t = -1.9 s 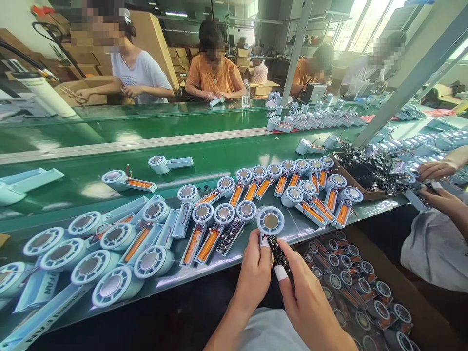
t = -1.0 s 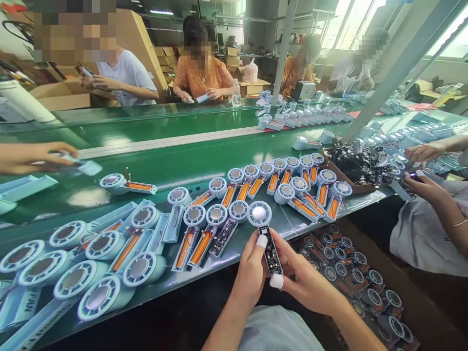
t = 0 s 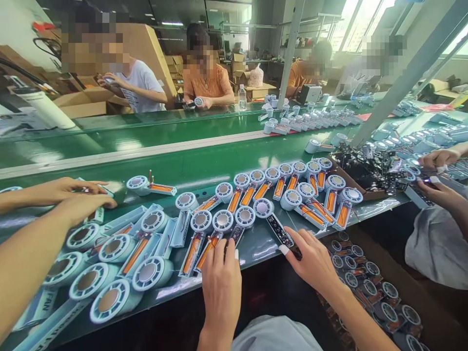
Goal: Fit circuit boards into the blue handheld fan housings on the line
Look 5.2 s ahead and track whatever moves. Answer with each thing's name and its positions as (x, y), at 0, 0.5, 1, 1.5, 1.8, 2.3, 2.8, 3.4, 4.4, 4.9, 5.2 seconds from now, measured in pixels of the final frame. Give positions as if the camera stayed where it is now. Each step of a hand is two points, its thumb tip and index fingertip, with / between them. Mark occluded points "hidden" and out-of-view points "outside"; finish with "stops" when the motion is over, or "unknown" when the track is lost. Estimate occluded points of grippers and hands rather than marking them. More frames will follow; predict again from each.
blue handheld fan with black circuit board: (273, 221) (277, 220) (276, 220) (276, 219) (277, 220) (276, 225) (276, 226) (273, 227) (250, 142) (247, 149) (259, 149)
blue handheld fan with black circuit board: (240, 228) (247, 231) (247, 232) (248, 232) (247, 232) (248, 232) (248, 232) (248, 233) (240, 146) (237, 154) (252, 153)
blue fan housing with orange battery: (148, 186) (148, 186) (148, 186) (148, 186) (148, 186) (148, 186) (148, 186) (148, 186) (148, 186) (148, 186) (184, 166)
blue fan housing with orange battery: hidden (130, 180) (130, 180) (130, 180) (130, 180) (130, 180) (130, 180) (130, 180) (130, 180) (130, 180) (165, 170)
left hand: (233, 253)/(235, 240) (243, 259)/(246, 243) (242, 259)/(246, 242) (242, 255)/(247, 237) (242, 254)/(247, 237) (242, 253)/(247, 237) (243, 254)/(247, 237) (251, 261)/(250, 238) (239, 251)/(250, 249) (192, 206)/(202, 209) (187, 166)/(181, 167)
right hand: (286, 246)/(283, 230) (286, 243)/(280, 227) (286, 241)/(279, 226) (282, 237)/(274, 223) (281, 238)/(274, 224) (278, 243)/(274, 230) (278, 243)/(274, 230) (270, 256)/(268, 235) (246, 158)/(253, 159) (228, 165)/(230, 159) (205, 177)/(208, 172)

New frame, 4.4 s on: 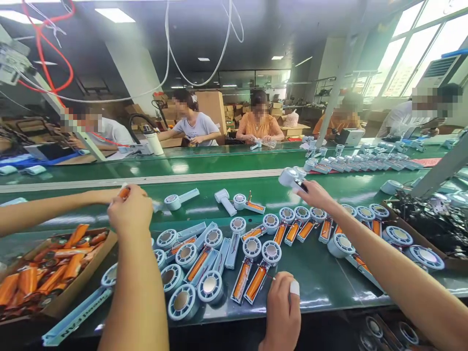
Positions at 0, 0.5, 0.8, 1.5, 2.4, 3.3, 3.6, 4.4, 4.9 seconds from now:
blue handheld fan with black circuit board: (297, 178) (296, 179) (330, 191) stops
blue handheld fan with black circuit board: (290, 181) (288, 183) (324, 195) stops
blue fan housing with orange battery: (247, 204) (247, 204) (256, 198) (340, 260) (328, 256) stops
blue fan housing with orange battery: (224, 201) (224, 201) (232, 197) (297, 237) (306, 264) (306, 261) (303, 262) (304, 271) (305, 273)
narrow black circuit board: hidden hidden hidden hidden (442, 223) (290, 289) (290, 287) (289, 293) (289, 282)
left hand: (291, 286)/(302, 288) (257, 230)/(261, 234) (244, 193)/(238, 193) (305, 242)/(298, 238) (298, 273)/(295, 271) (297, 289)/(295, 288) (295, 288)/(295, 280) (300, 298)/(300, 295) (295, 281)/(298, 276)
right hand: (296, 193)/(301, 194) (276, 196)/(277, 191) (255, 205)/(257, 200) (343, 284)/(334, 264) (451, 230)/(445, 224) (310, 278)/(303, 271) (311, 271)/(304, 270) (308, 278)/(302, 275) (310, 275)/(307, 276)

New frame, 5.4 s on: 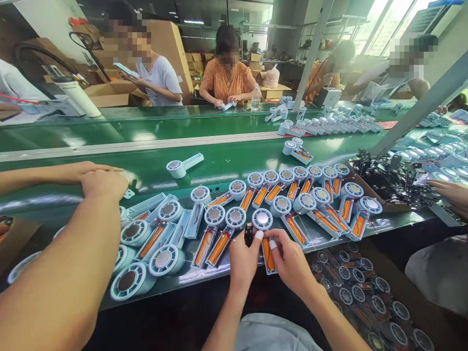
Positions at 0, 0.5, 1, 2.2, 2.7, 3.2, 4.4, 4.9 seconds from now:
narrow black circuit board: (249, 236) (247, 236) (243, 239) (247, 241) (245, 251) (251, 247) (251, 250) (252, 251)
left hand: (261, 231)/(261, 235) (258, 236)/(256, 242) (253, 237)/(253, 250) (258, 238)/(257, 249) (251, 248)/(254, 254) (247, 253)/(255, 248) (250, 252)/(257, 258) (251, 252)/(258, 259)
right hand: (274, 244)/(266, 237) (266, 245)/(255, 236) (263, 243)/(254, 242) stops

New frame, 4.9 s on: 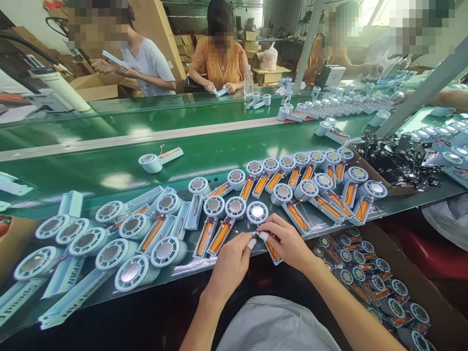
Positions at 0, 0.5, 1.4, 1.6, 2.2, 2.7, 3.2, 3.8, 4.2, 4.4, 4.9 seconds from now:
narrow black circuit board: (252, 240) (240, 242) (243, 244) (242, 245) (245, 244) (242, 250) (243, 247) (240, 246) (243, 243) stops
left hand: (251, 241)/(258, 248) (244, 240)/(247, 235) (247, 241)/(252, 240) (247, 243)/(252, 236) (245, 248)/(251, 234) (245, 247)/(250, 235) (247, 245)/(252, 234) (242, 245)/(246, 232) (239, 250)/(247, 229) (238, 257)/(253, 233) (240, 256)/(257, 239)
right hand: (262, 233)/(255, 233) (280, 239)/(269, 237) (260, 235)/(253, 237) (262, 234)/(253, 236) (262, 233)/(261, 242) (261, 234)/(253, 234) (261, 234)/(251, 231) (266, 236)/(255, 230) (271, 243)/(261, 240) (267, 230)/(260, 231) (257, 233)/(249, 233)

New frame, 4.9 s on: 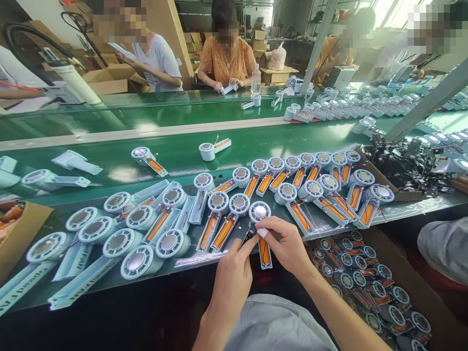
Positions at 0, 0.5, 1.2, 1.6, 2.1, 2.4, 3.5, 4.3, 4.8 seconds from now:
left hand: (243, 251)/(260, 236) (244, 245)/(245, 229) (244, 252)/(253, 238) (246, 252)/(256, 238) stops
right hand: (261, 229)/(254, 229) (261, 232)/(252, 232) (263, 234)/(258, 237) (265, 234)/(259, 240) (262, 236)/(258, 240) (262, 234)/(259, 239) (261, 234)/(259, 240) (261, 230)/(256, 232) (261, 231)/(260, 237)

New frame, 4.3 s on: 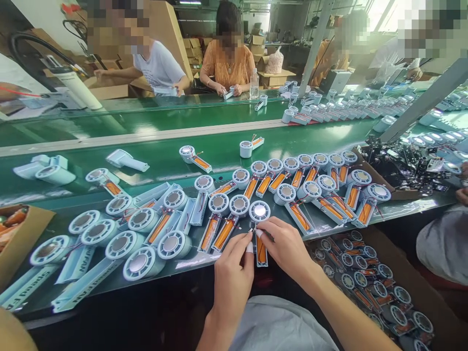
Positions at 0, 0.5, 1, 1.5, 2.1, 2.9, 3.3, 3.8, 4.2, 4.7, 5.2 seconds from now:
blue fan housing with orange battery: (260, 229) (260, 228) (262, 229) (261, 229) (263, 229) (266, 238) (260, 232) (262, 233) (265, 233) (260, 230) (261, 224)
narrow black circuit board: (249, 239) (247, 239) (251, 241) (239, 246) (281, 257) (296, 254) (294, 236) (282, 255) (283, 257) (274, 247) (273, 238)
left hand: (245, 245)/(255, 235) (247, 251)/(257, 236) (246, 246)/(257, 235) (243, 244)/(255, 238) (253, 248)/(267, 247) (275, 238)/(273, 231) (261, 231)/(261, 230) (262, 233)/(263, 226) (263, 237)/(265, 225) (260, 232)/(262, 233) (266, 234)/(260, 221)
right hand: (261, 230)/(256, 232) (261, 231)/(260, 237) (261, 231)/(260, 238) (260, 235)/(253, 237) (264, 237)/(259, 233) (290, 245)/(279, 236) (282, 229)/(279, 223) (276, 259)/(276, 265) (275, 237)/(281, 263) (268, 249)/(267, 247) (272, 247)/(271, 226)

